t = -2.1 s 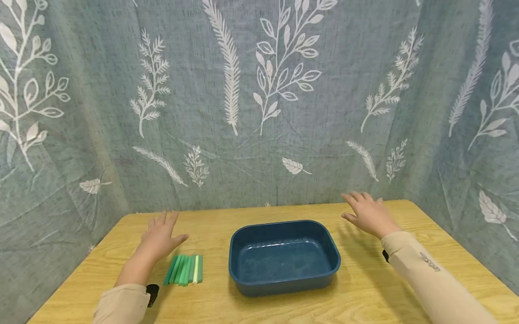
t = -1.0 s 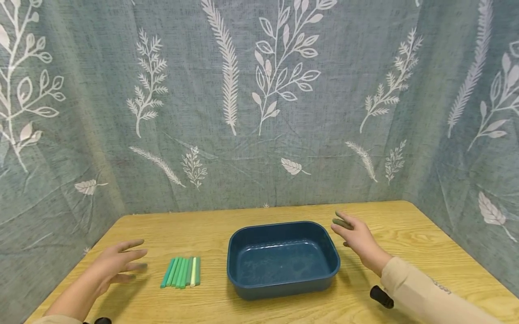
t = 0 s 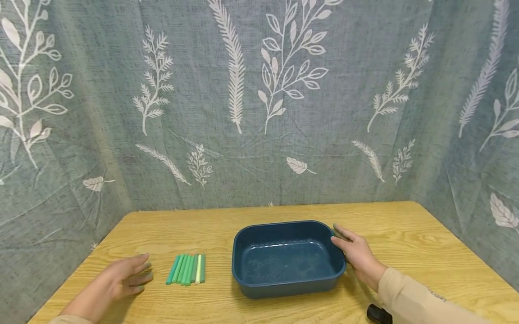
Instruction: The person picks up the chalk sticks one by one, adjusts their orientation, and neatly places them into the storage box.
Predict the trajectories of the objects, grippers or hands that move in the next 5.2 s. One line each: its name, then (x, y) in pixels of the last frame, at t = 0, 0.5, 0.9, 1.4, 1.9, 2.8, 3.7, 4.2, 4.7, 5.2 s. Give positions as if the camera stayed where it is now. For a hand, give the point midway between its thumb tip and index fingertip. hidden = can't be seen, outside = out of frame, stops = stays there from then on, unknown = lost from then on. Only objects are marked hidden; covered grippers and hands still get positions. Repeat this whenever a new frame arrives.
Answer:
teal chalk stick: (174, 269) (174, 269) (174, 269) (172, 269) (171, 268) (166, 268) (175, 265) (190, 265) (207, 262) (225, 257)

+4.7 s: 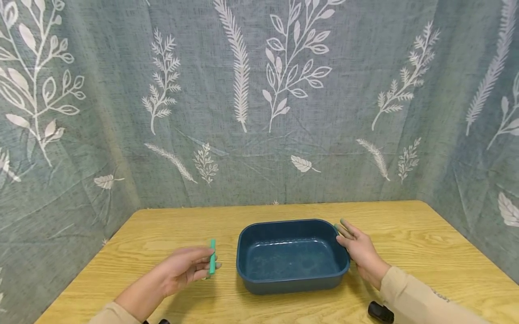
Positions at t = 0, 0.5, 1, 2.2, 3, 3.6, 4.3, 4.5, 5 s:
teal chalk stick: (212, 257) (230, 252) (245, 243) (291, 231) (304, 232) (312, 239) (320, 248) (323, 249) (328, 253)
left hand: (209, 249) (223, 244) (238, 234) (282, 223) (294, 226) (302, 233) (310, 243) stops

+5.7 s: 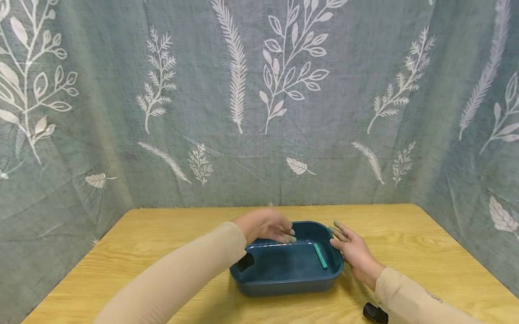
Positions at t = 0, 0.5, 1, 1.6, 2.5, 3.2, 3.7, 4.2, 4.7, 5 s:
left hand: (281, 225) (249, 226) (226, 236) (204, 243) (172, 241) (158, 243) (160, 248) (163, 252) (171, 256) (170, 260)

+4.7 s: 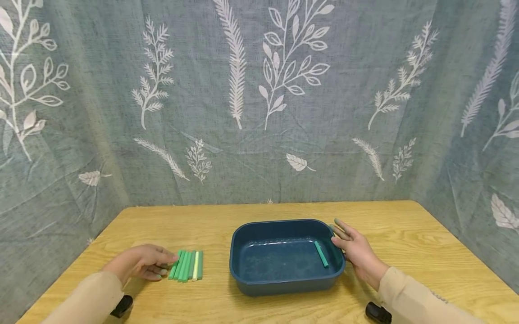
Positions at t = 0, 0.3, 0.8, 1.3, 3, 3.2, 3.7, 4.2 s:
light green chalk stick: (175, 265) (175, 265) (170, 266) hidden hidden (185, 248) (208, 244) (237, 238)

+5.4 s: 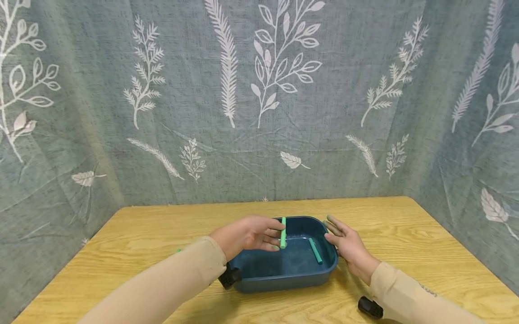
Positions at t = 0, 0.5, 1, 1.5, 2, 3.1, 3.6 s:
light green chalk stick: (283, 233) (294, 235) (304, 249) (307, 249) (311, 251) stops
left hand: (272, 224) (285, 229) (294, 242) (295, 242) (290, 227) (231, 226) (202, 233)

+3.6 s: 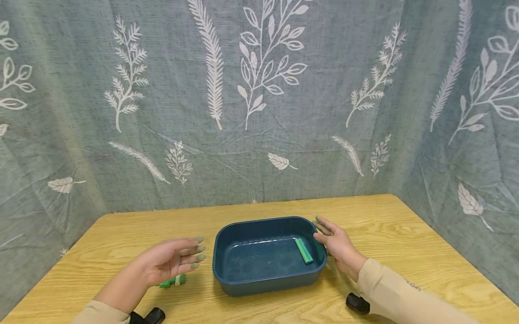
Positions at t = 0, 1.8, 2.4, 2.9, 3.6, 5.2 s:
green chalk stick: hidden (161, 270) (161, 270) (159, 268) (156, 269) (164, 250)
left hand: (190, 238) (148, 260) (151, 259) (153, 263) (150, 262) (158, 241)

